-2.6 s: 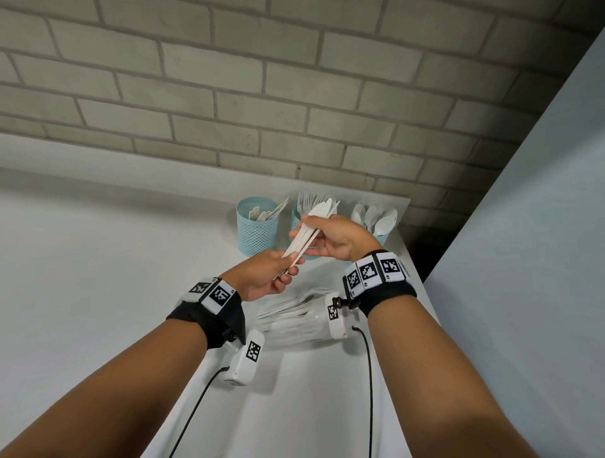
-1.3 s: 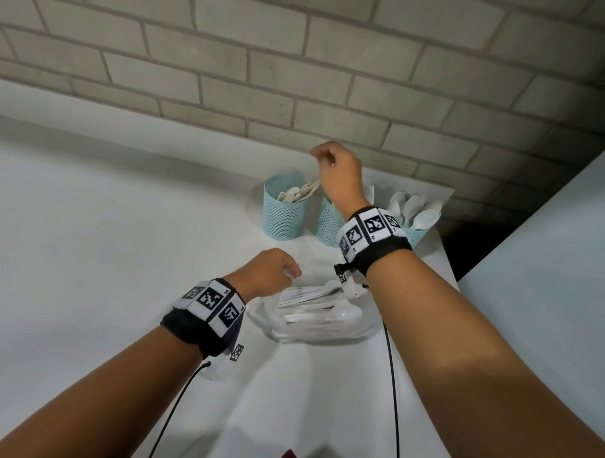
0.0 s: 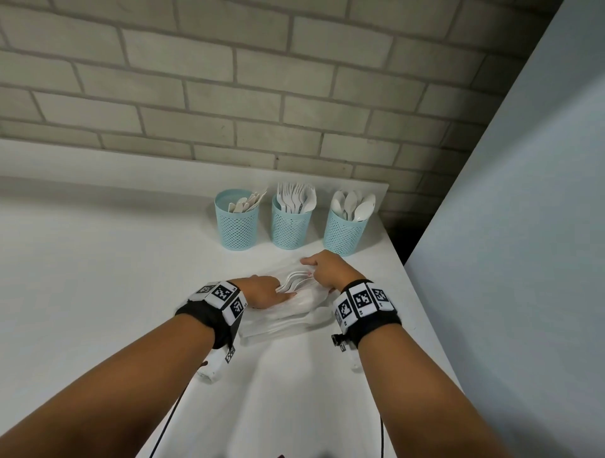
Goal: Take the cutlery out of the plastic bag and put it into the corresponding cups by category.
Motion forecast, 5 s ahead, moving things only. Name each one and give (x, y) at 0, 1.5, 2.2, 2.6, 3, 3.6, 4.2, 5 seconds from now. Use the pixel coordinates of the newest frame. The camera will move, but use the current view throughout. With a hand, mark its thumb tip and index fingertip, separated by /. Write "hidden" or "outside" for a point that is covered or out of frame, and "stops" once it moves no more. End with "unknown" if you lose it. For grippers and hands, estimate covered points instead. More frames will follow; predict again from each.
clear plastic bag: (288, 307) (282, 300) stops
bunch of mixed white plastic cutlery: (293, 281) (284, 277) (264, 235) (259, 237) (261, 241) (256, 242) (264, 247) (257, 240)
bunch of white plastic forks: hidden hidden hidden (274, 239) (279, 242) (301, 236) (304, 236) (323, 161)
left hand: (295, 292)/(274, 296) (281, 291)/(267, 286) (282, 231)/(286, 228) (279, 230)/(285, 233) (284, 230)/(290, 230) (277, 227)/(285, 239) (278, 227)/(292, 241) (270, 222)/(282, 235)
right hand: (324, 271)/(302, 260) (321, 260)/(305, 245) (282, 217)/(290, 207) (289, 218)/(298, 205) (279, 218)/(289, 207) (298, 208)/(295, 209) (274, 211)/(280, 220) (307, 145)/(304, 153)

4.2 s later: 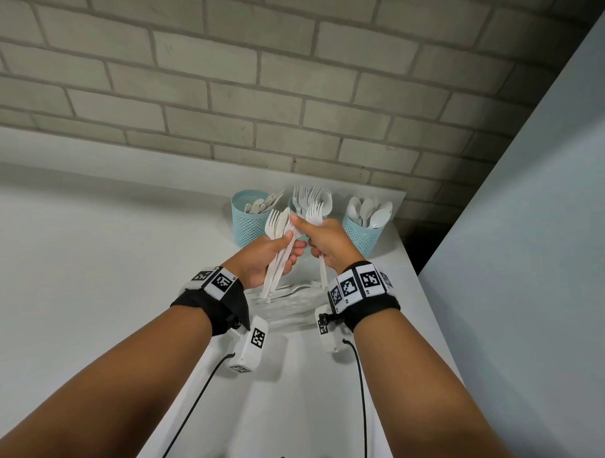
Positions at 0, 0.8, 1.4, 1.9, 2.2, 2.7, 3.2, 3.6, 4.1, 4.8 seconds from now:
bunch of mixed white plastic cutlery: (278, 249) (272, 242) (278, 244) (280, 241) (280, 242) (283, 259) (289, 263) (283, 254) (235, 179) (240, 174)
bunch of white plastic forks: (319, 241) (342, 166) hidden hidden hidden hidden hidden hidden hidden hidden
small bunch of white plastic forks: hidden hidden hidden hidden hidden (321, 261) (318, 246) (316, 235) (333, 192) hidden
left hand: (293, 231)/(306, 245) (285, 225)/(297, 238) (287, 235)/(299, 231) (289, 220)/(302, 226) (287, 221)/(301, 231) (309, 244)/(318, 263) (313, 256)/(323, 270) (299, 228)/(312, 257) (228, 162)/(234, 147) (243, 167)/(249, 174)
right hand: (290, 214)/(295, 223) (326, 150)/(323, 157) (318, 172)/(321, 166) (286, 197)/(299, 216) (299, 201)/(290, 214) (304, 200)/(294, 216) (282, 206)/(283, 231) (333, 186)/(323, 202) (376, 144)/(361, 161) (324, 165)/(313, 176)

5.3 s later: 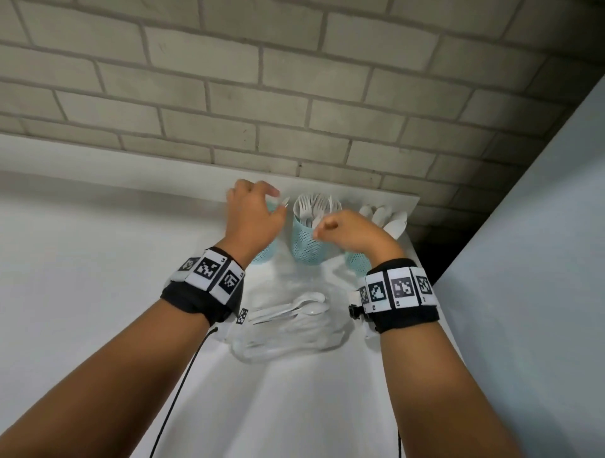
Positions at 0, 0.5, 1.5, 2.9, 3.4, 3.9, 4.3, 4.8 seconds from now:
clear plastic bag: (288, 323) (313, 326) (315, 349) (296, 359) stops
bunch of white plastic spoons: hidden hidden hidden (295, 298) (298, 303) (295, 301) (314, 285) (316, 288)
left hand: (280, 200)/(276, 192) (312, 322)/(297, 309) (316, 317)/(301, 324) (308, 291)/(320, 290) (310, 283)/(324, 298) (296, 265)/(315, 303) (303, 269)/(320, 300) (309, 266)/(317, 309)
right hand: (315, 231)/(315, 238) (346, 305)/(324, 289) (364, 310)/(337, 295) (312, 270)/(306, 270) (308, 266)/(303, 265) (296, 263)/(297, 254) (328, 239)/(344, 233) (339, 236)/(334, 251)

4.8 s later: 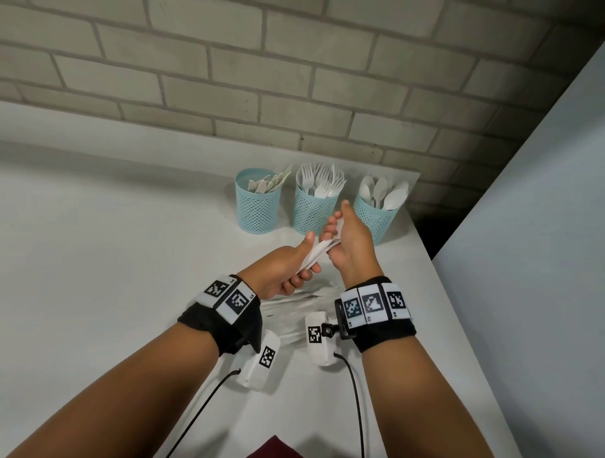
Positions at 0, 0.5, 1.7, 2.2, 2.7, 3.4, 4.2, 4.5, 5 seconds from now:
clear plastic bag: (298, 312) (298, 312) (307, 317) (304, 315) (300, 296) (299, 302) stops
bunch of white plastic spoons: (320, 250) (400, 178) hidden hidden hidden hidden hidden hidden hidden
bunch of mixed white plastic cutlery: hidden hidden (317, 285) (313, 285) (303, 270) (290, 245) (292, 244) (291, 246) (281, 243)
left hand: (313, 228)/(320, 270) (279, 284)/(288, 284) (313, 294)/(290, 297) (299, 302)/(288, 306) (296, 286)/(279, 286) (302, 244)/(312, 237) (306, 241)/(318, 236) (302, 237)/(315, 237) (298, 242)/(305, 237)
right hand: (342, 201)/(337, 214) (441, 134)/(425, 150) (341, 282)/(318, 270) (336, 265)/(323, 255) (344, 262)/(333, 249) (308, 212)/(304, 216) (307, 224)/(307, 219) (309, 217)/(307, 218) (302, 213)/(300, 212)

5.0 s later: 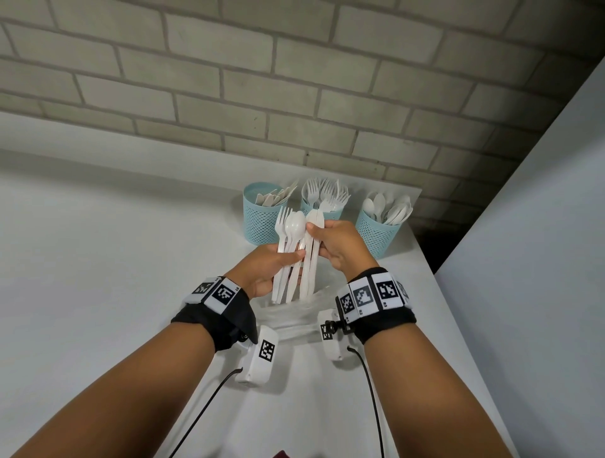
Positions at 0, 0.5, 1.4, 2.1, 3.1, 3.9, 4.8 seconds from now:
bunch of mixed white plastic cutlery: (287, 255) (259, 243) (257, 243) (291, 253) (308, 190) (304, 177) hidden
bunch of white plastic knives: (311, 253) (310, 167) hidden hidden hidden hidden hidden
left hand: (304, 254)/(310, 249) (279, 240)/(285, 239) (264, 233)/(280, 232) (297, 241)/(314, 242) (314, 185)/(316, 164) (304, 171)/(315, 167) (319, 238)/(321, 241)
right hand: (307, 226)/(306, 225) (319, 142)/(315, 137) (287, 156)/(280, 149) (290, 228)/(294, 221) (419, 175)/(408, 179) (390, 195)/(385, 196) (326, 279)/(320, 276)

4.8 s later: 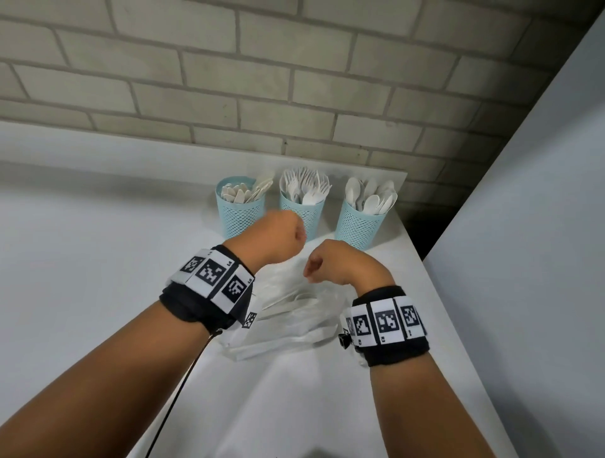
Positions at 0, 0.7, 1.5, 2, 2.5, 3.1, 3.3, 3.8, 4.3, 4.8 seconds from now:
bunch of mixed white plastic cutlery: hidden hidden (272, 267) (268, 253) (272, 258) (271, 259) (271, 259) (264, 258) (265, 259) (274, 262)
small bunch of white plastic spoons: hidden hidden hidden (278, 262) (306, 253) (312, 261) (313, 269) (312, 272) (312, 271) (334, 223)
left hand: (299, 235)/(301, 238) (306, 315)/(279, 317) (292, 246)/(294, 254) (290, 243)/(297, 241) (276, 226)/(299, 242) (285, 233)/(297, 238) (285, 233)/(300, 244) (284, 234)/(295, 243) (289, 245)/(295, 247) (299, 242)/(303, 250)
right hand: (309, 278)/(303, 275) (328, 281)/(321, 258) (314, 242)/(309, 231) (300, 216)/(302, 225) (296, 210)/(308, 220) (314, 215)/(305, 220) (299, 205)/(295, 224) (290, 207)/(280, 224) (301, 227)/(288, 231) (358, 183)/(348, 188)

